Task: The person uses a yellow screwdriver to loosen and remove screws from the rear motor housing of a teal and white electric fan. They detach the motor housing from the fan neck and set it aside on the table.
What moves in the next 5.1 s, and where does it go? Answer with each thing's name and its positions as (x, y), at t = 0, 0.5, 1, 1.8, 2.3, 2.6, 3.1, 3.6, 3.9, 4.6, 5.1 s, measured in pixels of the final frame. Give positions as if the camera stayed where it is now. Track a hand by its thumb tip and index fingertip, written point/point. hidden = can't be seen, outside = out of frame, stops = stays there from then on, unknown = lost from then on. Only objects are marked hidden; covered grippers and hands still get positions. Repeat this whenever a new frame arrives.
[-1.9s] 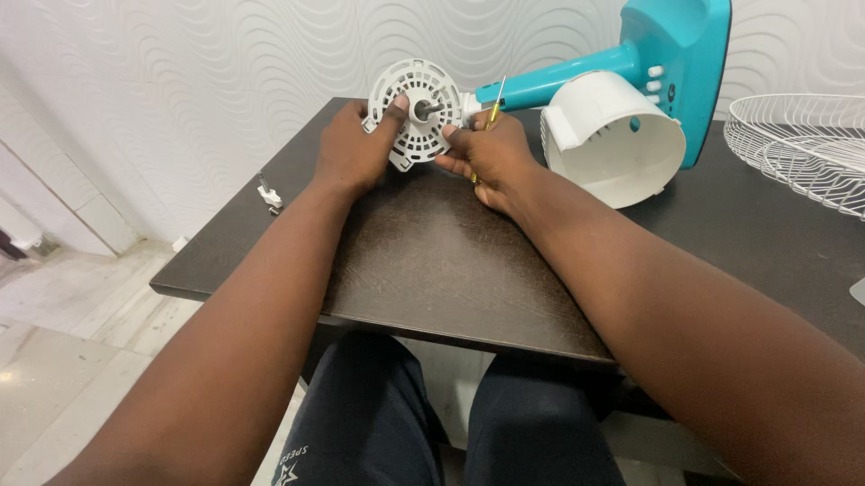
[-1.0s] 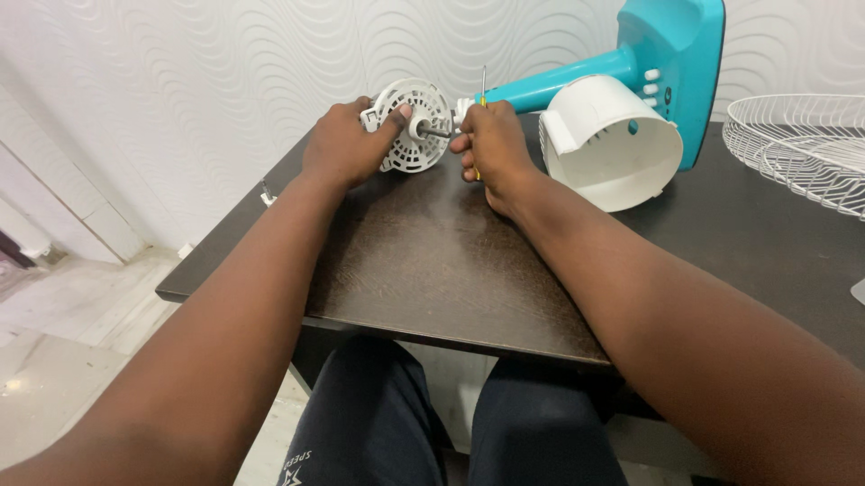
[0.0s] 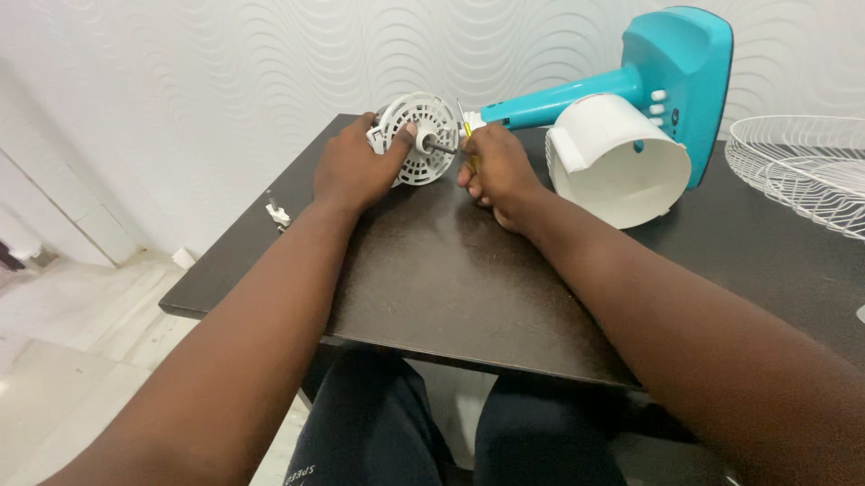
yellow screwdriver: (468, 132) (465, 124) (462, 129) (461, 123) (464, 118) (464, 119) (461, 125) (462, 116) (461, 118) (464, 114) (455, 120)
right hand: (472, 142)/(466, 147) (456, 132)/(463, 118) (453, 126)/(462, 117) (454, 125)/(464, 111) (464, 115)/(482, 101) (455, 111)/(480, 126) (453, 113)/(481, 138) (470, 124)/(484, 98) (470, 125)/(482, 100) (458, 109)/(479, 106) (462, 100)/(476, 129)

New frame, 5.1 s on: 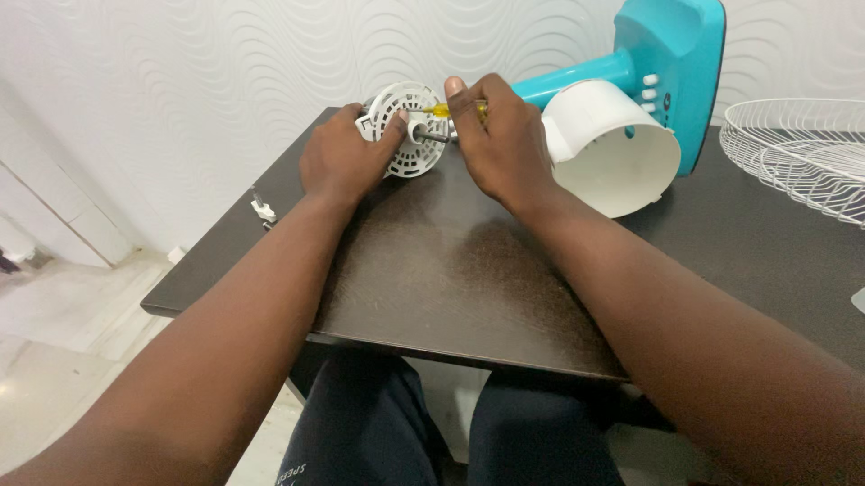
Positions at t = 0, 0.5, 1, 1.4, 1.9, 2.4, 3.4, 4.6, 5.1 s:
right hand: (451, 88)/(467, 118) (429, 103)/(475, 129) (442, 101)/(462, 92) (450, 93)/(474, 117) (444, 101)/(479, 122) (445, 107)/(471, 125) (446, 124)/(462, 96) (451, 126)/(456, 94) (437, 105)/(454, 99)

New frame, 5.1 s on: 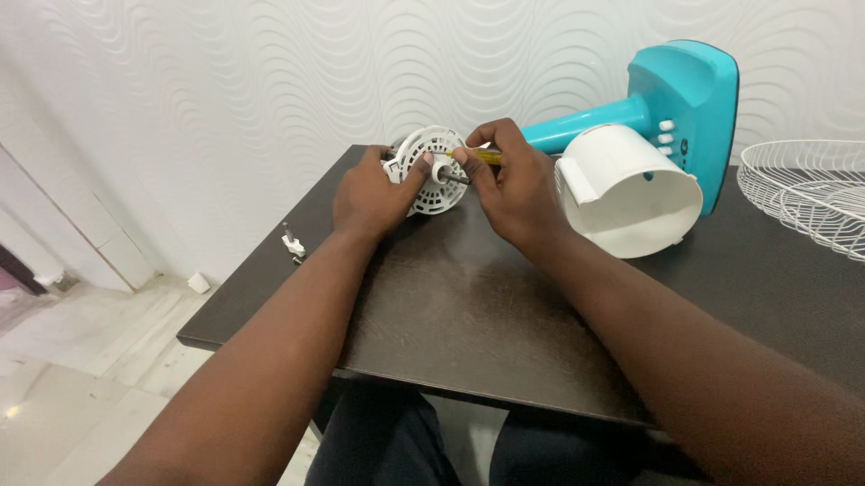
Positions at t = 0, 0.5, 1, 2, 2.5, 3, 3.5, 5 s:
right hand: (459, 154)/(476, 148) (460, 155)/(495, 169) (469, 151)/(480, 141) (456, 164)/(472, 150) (453, 160)/(475, 169) (463, 174)/(468, 158) (465, 149)/(498, 182) (470, 173)/(482, 160)

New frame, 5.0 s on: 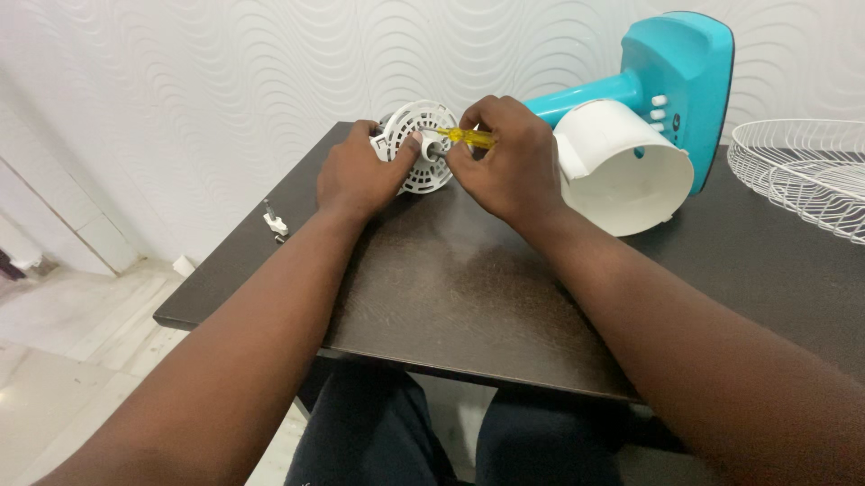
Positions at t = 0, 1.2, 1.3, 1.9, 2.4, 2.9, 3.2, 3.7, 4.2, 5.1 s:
yellow screwdriver: (462, 135) (462, 137) (460, 137) (464, 137) (464, 135) (461, 125) (464, 122) (465, 126) (466, 122) (468, 111)
left hand: (420, 140)/(372, 131) (417, 140)/(371, 129) (417, 141)/(371, 130) (422, 139)/(381, 135) (424, 139)/(378, 131) (421, 139)/(379, 133) (422, 137)/(378, 129) (422, 140)/(379, 130) (421, 137)/(377, 129) (404, 117)/(388, 140)
right hand: (458, 145)/(470, 131) (447, 135)/(470, 140) (446, 138)/(466, 134) (448, 135)/(460, 129) (460, 136)/(472, 110) (446, 125)/(457, 118) (447, 123)/(460, 118) (450, 116)/(475, 133) (466, 107)/(488, 125) (458, 158)/(461, 120)

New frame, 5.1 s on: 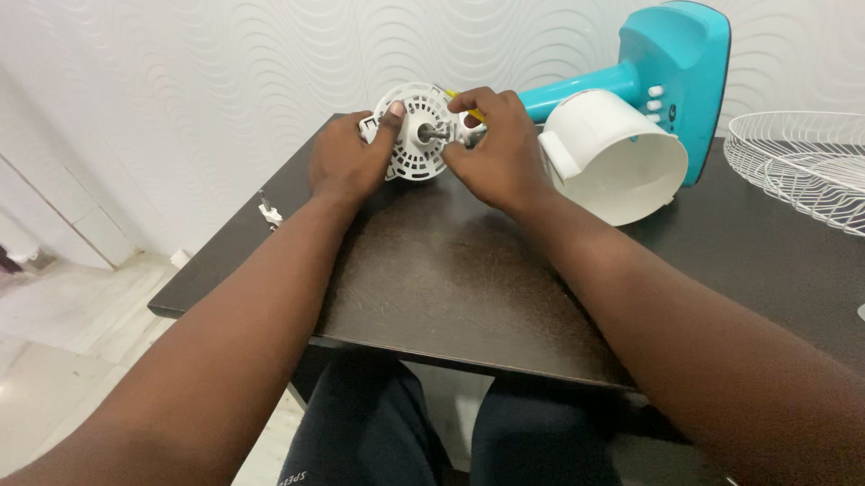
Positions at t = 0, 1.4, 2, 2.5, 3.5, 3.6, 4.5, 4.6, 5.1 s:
fan motor with round white vented cover: (414, 131) (425, 131) (433, 127) (432, 127) (423, 136) (421, 136) (410, 146) stops
yellow screwdriver: (465, 104) (469, 153) (466, 161) (467, 156) (464, 149) (463, 151) (468, 143) (471, 140) (458, 152)
left hand: (401, 109)/(386, 134) (369, 100)/(359, 93) (400, 135)/(408, 47) (407, 117)/(386, 135) (399, 115)/(385, 111) (399, 111)/(383, 107) (387, 102)/(378, 120) (386, 101)/(378, 118) (387, 114)/(373, 110)
right hand: (455, 151)/(458, 113) (439, 146)/(457, 162) (436, 154)/(451, 169) (435, 145)/(446, 165) (438, 137)/(443, 151) (436, 138)/(444, 156) (433, 132)/(451, 152) (439, 127)/(456, 151) (424, 152)/(441, 162)

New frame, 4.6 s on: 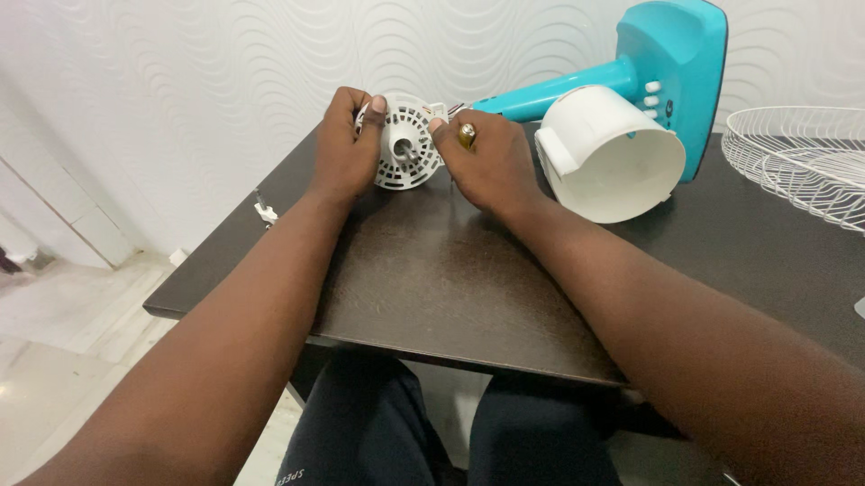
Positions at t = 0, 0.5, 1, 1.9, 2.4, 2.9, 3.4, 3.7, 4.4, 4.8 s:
fan motor with round white vented cover: (403, 140) (400, 138) (399, 139) (400, 138) (398, 140) (412, 144) (412, 152) (416, 154) (404, 141) (422, 144)
yellow screwdriver: (466, 135) (453, 148) (439, 148) (440, 150) (446, 144) (456, 130) (453, 135) (455, 133) (461, 133) (465, 127)
left hand: (380, 97)/(372, 114) (382, 110)/(368, 106) (355, 180)/(327, 149) (362, 214)/(340, 218) (391, 215)/(361, 215) (407, 121)/(395, 127) (418, 118)/(418, 116) (420, 115)/(423, 118) (382, 106)/(375, 107) (398, 107)/(383, 120)
right hand: (433, 123)/(451, 146) (419, 148)/(436, 157) (422, 164)/(430, 165) (427, 165)/(432, 167) (427, 155)/(435, 159) (431, 130)/(433, 138) (426, 130)/(421, 122) (425, 132)/(427, 124) (431, 128)/(438, 123) (434, 127)/(440, 119)

